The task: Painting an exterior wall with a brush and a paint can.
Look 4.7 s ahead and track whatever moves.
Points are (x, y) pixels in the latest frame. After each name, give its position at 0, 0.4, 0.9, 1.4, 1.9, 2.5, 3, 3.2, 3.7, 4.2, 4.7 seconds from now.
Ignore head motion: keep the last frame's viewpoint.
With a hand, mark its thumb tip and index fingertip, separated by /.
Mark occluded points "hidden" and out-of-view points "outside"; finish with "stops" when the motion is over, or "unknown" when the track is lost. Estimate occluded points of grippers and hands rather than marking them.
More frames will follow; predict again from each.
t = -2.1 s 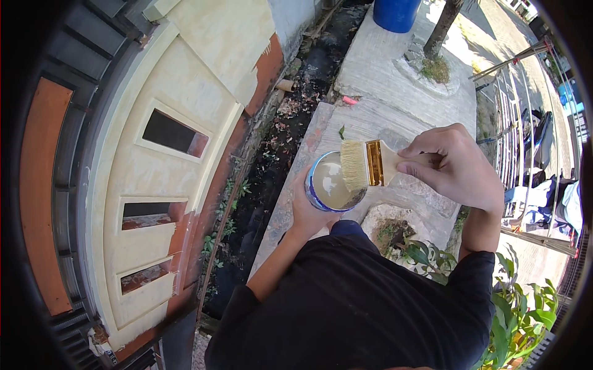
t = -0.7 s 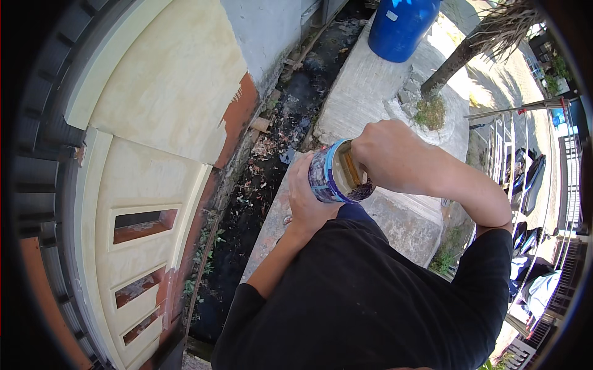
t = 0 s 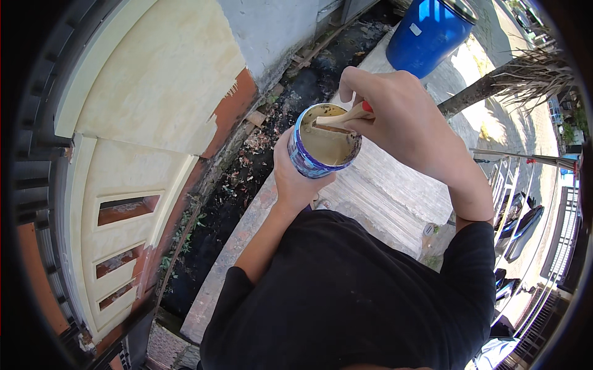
small blue and purple paint can: (324, 141) (308, 98) (306, 72) (313, 58) (280, 91) (279, 100) (279, 103) (278, 105) (276, 103) stops
wooden paintbrush with red tip: (341, 120) (322, 61) (308, 38) (315, 22) (273, 62) (271, 74) (270, 76) (271, 76) (270, 72) stops
left hand: (333, 171)/(294, 129) (317, 129)/(277, 90) (321, 97)/(276, 68) (335, 77)/(284, 61) (307, 103)/(251, 103) (306, 110)/(250, 118) (307, 113)/(250, 121) (306, 113)/(249, 123) (305, 114)/(249, 120) (307, 109)/(250, 116) (306, 107)/(250, 114)
right hand: (353, 120)/(354, 95) (326, 64)/(327, 52) (314, 43)/(315, 32) (319, 23)/(317, 14) (274, 63)/(272, 57) (273, 72)/(271, 65) (271, 74)/(270, 69) (271, 74)/(270, 69) (274, 68)/(272, 63) stops

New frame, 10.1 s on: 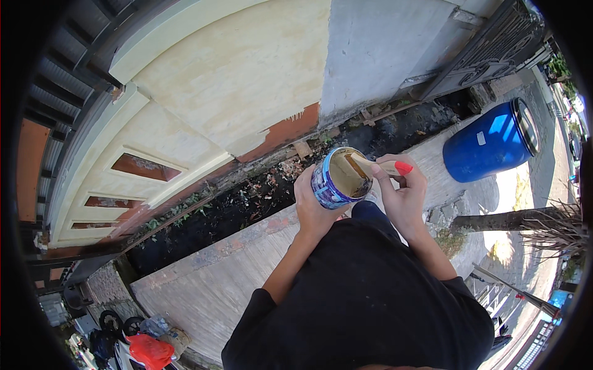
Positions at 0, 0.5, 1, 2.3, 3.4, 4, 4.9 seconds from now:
small blue and purple paint can: (342, 178) (355, 171) (376, 148) (318, 173) (298, 183) (290, 182) (283, 182)
wooden paintbrush with red tip: (367, 166) (382, 159) (407, 129) (356, 158) (321, 129) (316, 116) (310, 118)
left hand: (348, 202)/(313, 166) (357, 195)/(329, 156) (384, 168)/(355, 134) (327, 190)/(296, 162) (309, 188)/(303, 183) (303, 180)/(300, 179) (296, 178)/(290, 175)
right hand: (377, 168)/(379, 163) (391, 162)/(393, 157) (410, 136)/(412, 129) (365, 174)/(357, 169) (318, 132)/(320, 129) (311, 120)/(315, 118) (305, 123)/(308, 121)

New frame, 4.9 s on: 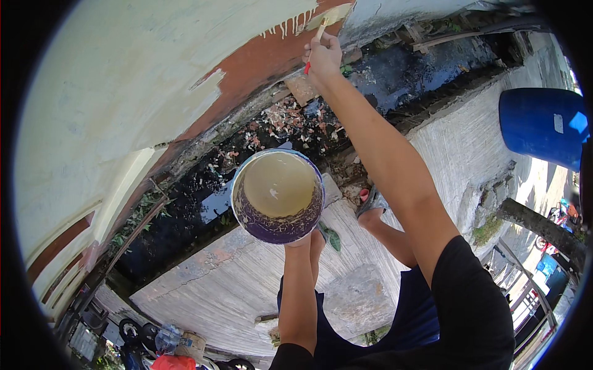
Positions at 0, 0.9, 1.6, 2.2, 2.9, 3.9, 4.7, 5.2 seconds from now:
small blue and purple paint can: (277, 196) (243, 221) (239, 224) (234, 229) (234, 229) (225, 239) (235, 223) (244, 217)
wooden paintbrush with red tip: (322, 30) (217, 116) (228, 98) (304, 35) (356, 30) (273, 47) (365, 16) (335, 20)
left hand: (307, 182)/(292, 172) (279, 200)/(259, 192) (273, 204)/(253, 198) (267, 208)/(249, 204) (272, 206)/(243, 205) (259, 212)/(226, 214) (278, 195)/(252, 195) (288, 190)/(255, 187)
right hand: (311, 41)/(317, 36) (225, 118)/(228, 114) (238, 106)/(241, 98) (295, 44)/(304, 40) (339, 34)/(344, 31) (268, 62)/(273, 59) (353, 24)/(359, 22) (320, 20)/(327, 18)

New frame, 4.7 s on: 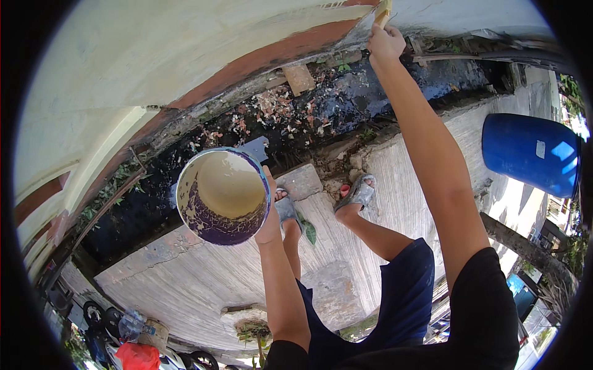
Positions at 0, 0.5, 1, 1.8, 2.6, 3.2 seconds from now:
small blue and purple paint can: (223, 196) (235, 190) (235, 182) (242, 177) (251, 167) (250, 165)
wooden paintbrush with red tip: (381, 20) (354, 17) (322, 16) (380, 24) (350, 32) (292, 40)
left hand: (273, 172)/(245, 168) (284, 167)/(250, 159) (287, 161)/(258, 156) (292, 157)/(261, 149) (303, 148)/(274, 143) (302, 146)/(274, 139)
right hand: (369, 25)/(374, 25) (342, 14)/(348, 13) (311, 25)/(317, 24) (360, 24)/(364, 23) (337, 39)/(340, 39) (292, 48)/(295, 46)

